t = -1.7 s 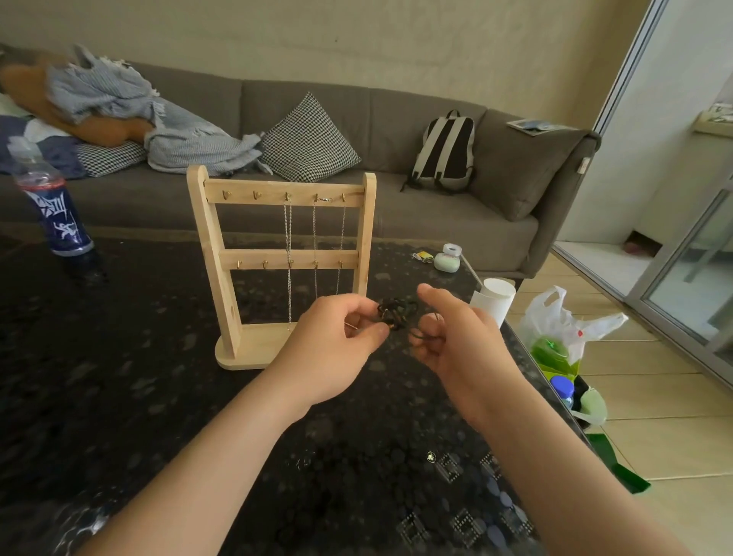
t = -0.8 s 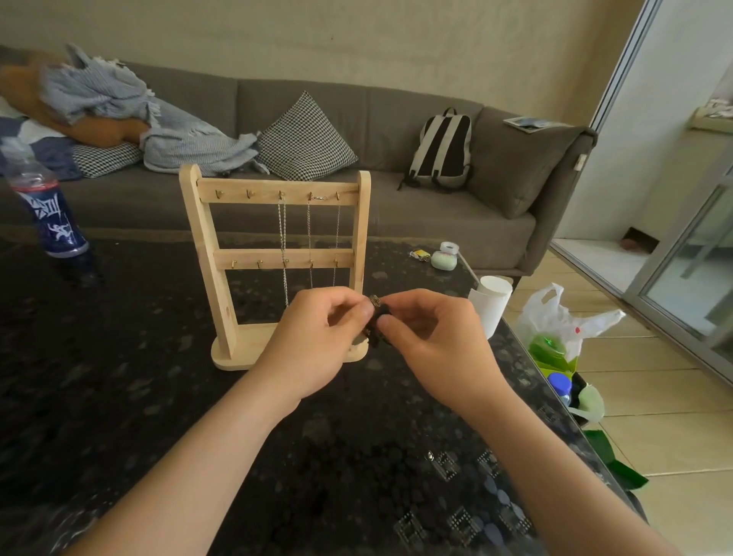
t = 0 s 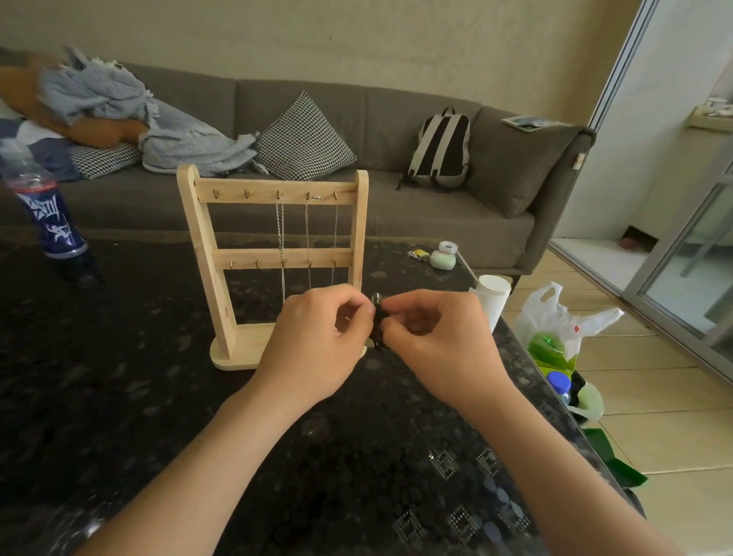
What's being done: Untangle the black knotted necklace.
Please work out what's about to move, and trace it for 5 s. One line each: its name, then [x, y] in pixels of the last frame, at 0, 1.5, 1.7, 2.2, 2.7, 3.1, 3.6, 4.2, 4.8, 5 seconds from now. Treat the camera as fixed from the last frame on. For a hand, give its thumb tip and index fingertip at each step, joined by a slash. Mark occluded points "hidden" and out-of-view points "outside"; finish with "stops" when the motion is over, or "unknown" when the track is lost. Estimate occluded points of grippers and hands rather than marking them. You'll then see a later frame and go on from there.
black cord necklace with pale pendant: [377, 318] [385, 320] [388, 314] [384, 313] [378, 330] [386, 317] [385, 317] [393, 313] [372, 292] [373, 301]
left hand: [371, 307]/[377, 309] [381, 309]/[386, 305] [381, 312]/[387, 302] [389, 320]/[391, 314] [391, 307]/[373, 321] [379, 304]/[383, 299] [368, 301]/[378, 296] [375, 304]/[380, 295] [351, 295]/[352, 284] [341, 294]/[353, 285]
right hand: [390, 325]/[383, 308] [397, 306]/[387, 296] [407, 304]/[396, 292] [403, 300]/[407, 285] [401, 319]/[390, 296] [395, 311]/[391, 303] [398, 304]/[392, 298] [414, 295]/[407, 287] [393, 312]/[392, 312] [403, 312]/[393, 316]

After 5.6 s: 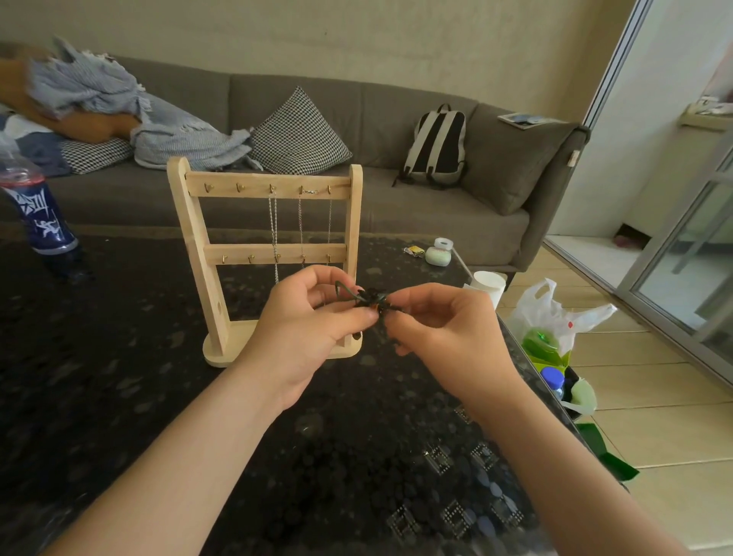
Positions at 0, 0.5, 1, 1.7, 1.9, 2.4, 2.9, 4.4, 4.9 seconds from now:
black cord necklace with pale pendant: [373, 302] [377, 300] [373, 308] [375, 301] [375, 298] [383, 309] [372, 314] [378, 322] [383, 316]
left hand: [372, 321]/[358, 286] [376, 308]/[377, 275] [359, 309]/[371, 284] [372, 302]/[376, 276] [372, 300]/[375, 274] [370, 309]/[379, 280] [356, 291]/[366, 293] [362, 300]/[370, 296] [376, 315]/[379, 287]
right hand: [394, 316]/[390, 309] [390, 314]/[390, 303] [389, 316]/[391, 300] [378, 326]/[381, 298] [377, 328]/[382, 293] [385, 320]/[395, 297] [395, 307]/[396, 305] [400, 308]/[385, 298] [395, 304]/[387, 311]

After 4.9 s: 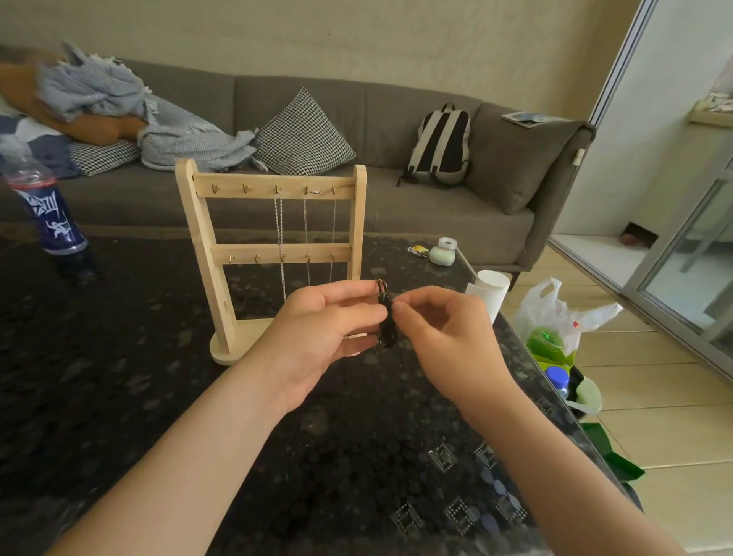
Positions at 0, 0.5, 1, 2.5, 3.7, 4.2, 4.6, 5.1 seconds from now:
black cord necklace with pale pendant: [387, 314] [380, 306] [384, 311] [395, 316] [375, 305] [382, 309] [381, 329] [388, 321]
left hand: [380, 314]/[383, 286] [389, 311]/[382, 277] [363, 300]/[385, 286] [378, 300]/[387, 297] [362, 287]/[368, 310] [374, 299]/[381, 303] [378, 309]/[389, 317] [372, 307]/[378, 333]
right hand: [399, 303]/[391, 309] [403, 298]/[388, 302] [409, 302]/[392, 305] [421, 307]/[410, 322] [400, 319]/[392, 301] [396, 312]/[390, 304] [388, 328]/[381, 329] [403, 301]/[397, 307]

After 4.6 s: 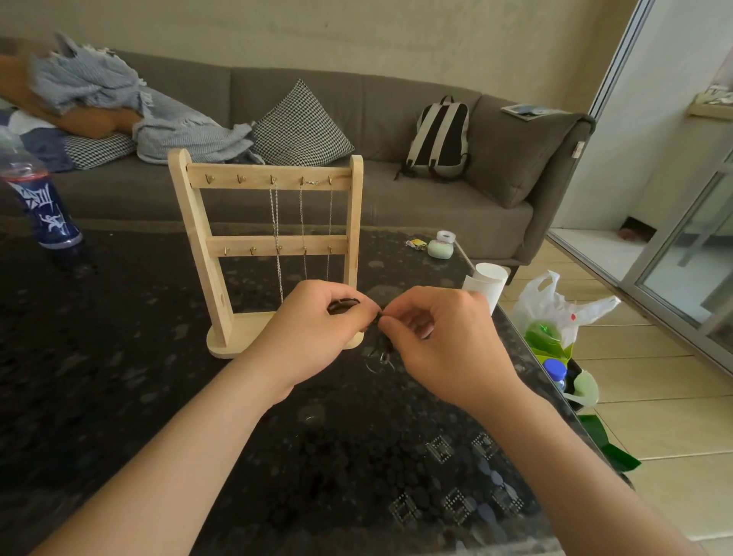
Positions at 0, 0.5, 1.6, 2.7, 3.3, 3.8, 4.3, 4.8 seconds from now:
black cord necklace with pale pendant: [378, 321] [385, 312] [378, 323] [380, 316] [372, 314] [373, 318] [372, 321] [396, 320]
left hand: [376, 300]/[386, 308] [369, 299]/[375, 325] [381, 299]/[388, 298] [377, 298]/[393, 285] [366, 292]/[384, 296] [377, 298]/[386, 294] [383, 294]/[386, 296] [375, 295]/[383, 302]
right hand: [385, 320]/[378, 321] [400, 292]/[394, 298] [394, 303]/[389, 289] [405, 293]/[394, 283] [399, 305]/[393, 281] [406, 297]/[403, 273] [398, 302]/[390, 297] [419, 298]/[414, 303]

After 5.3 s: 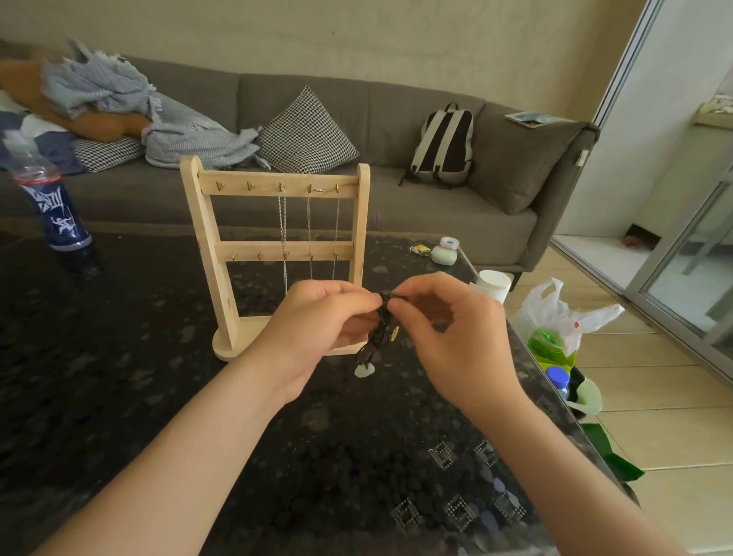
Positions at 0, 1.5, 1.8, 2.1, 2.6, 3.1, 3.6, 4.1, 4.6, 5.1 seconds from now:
black cord necklace with pale pendant: [381, 327] [377, 323] [392, 333] [392, 319] [382, 315] [372, 323] [380, 335] [378, 324] [380, 309] [378, 315]
left hand: [373, 299]/[384, 307] [372, 297]/[384, 307] [384, 303]/[398, 312] [378, 296]/[392, 301] [367, 299]/[378, 295] [364, 299]/[373, 293] [385, 306]/[391, 315] [377, 284]/[386, 316] [372, 293]/[382, 301] [370, 293]/[387, 305]
right hand: [396, 306]/[395, 299] [393, 315]/[388, 318] [408, 324]/[411, 325] [398, 315]/[391, 325] [404, 299]/[399, 296] [391, 314]/[388, 315] [402, 310]/[402, 322] [399, 323]/[403, 325] [398, 300]/[398, 283] [405, 307]/[401, 300]

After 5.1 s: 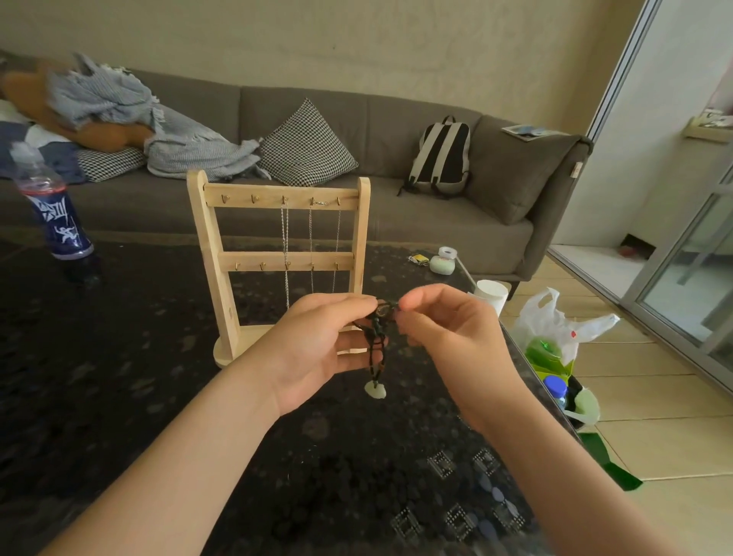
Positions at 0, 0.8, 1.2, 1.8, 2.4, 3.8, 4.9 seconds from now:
left hand: [370, 303]/[387, 314] [376, 297]/[383, 295] [363, 305]/[373, 291] [359, 307]/[365, 288] [363, 313]/[369, 295] [370, 308]/[382, 324] [359, 301]/[373, 302]
right hand: [404, 317]/[401, 310] [389, 316]/[375, 322] [392, 311]/[383, 314] [417, 318]/[403, 313] [404, 312]/[406, 310] [400, 313]/[393, 320] [398, 320]/[393, 332]

